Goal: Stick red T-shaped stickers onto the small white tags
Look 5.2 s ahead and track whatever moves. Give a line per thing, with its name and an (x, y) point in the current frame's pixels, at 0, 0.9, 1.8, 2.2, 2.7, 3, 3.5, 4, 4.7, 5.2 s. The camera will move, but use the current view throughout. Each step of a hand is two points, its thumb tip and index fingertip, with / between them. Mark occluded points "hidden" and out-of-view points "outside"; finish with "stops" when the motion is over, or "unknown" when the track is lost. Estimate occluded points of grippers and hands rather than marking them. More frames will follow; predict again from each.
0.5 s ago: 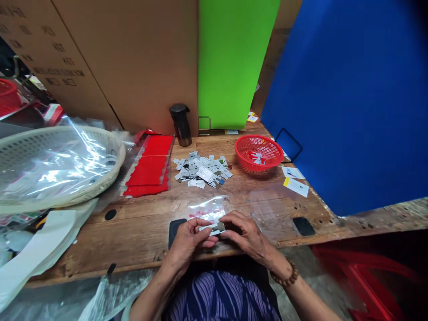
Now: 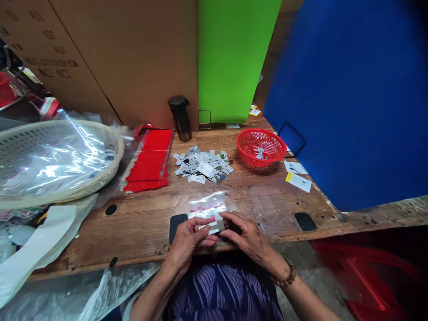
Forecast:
small white tag: (213, 226) (203, 204) (205, 202) (208, 213) (210, 228) (211, 228) (211, 228) (211, 228) (210, 228) (208, 225)
red T-shaped sticker: hidden hidden (219, 207) (223, 216) (216, 227) (218, 227) (217, 228) (217, 227) stops
left hand: (214, 225)/(210, 223) (205, 207)/(201, 203) (207, 204)/(203, 199) (208, 213)/(205, 208) (214, 227)/(211, 222) (216, 227)/(213, 222) (216, 227)/(214, 223) (214, 226)/(213, 223) (215, 225)/(213, 222) (216, 225)/(209, 220)
right hand: (224, 232)/(219, 218) (226, 202)/(224, 204) (226, 209)/(225, 214) (229, 215)/(232, 216) (224, 225)/(224, 228) (225, 226)/(225, 229) (226, 227)/(225, 229) (226, 226)/(225, 229) (225, 226)/(225, 229) (222, 227)/(221, 230)

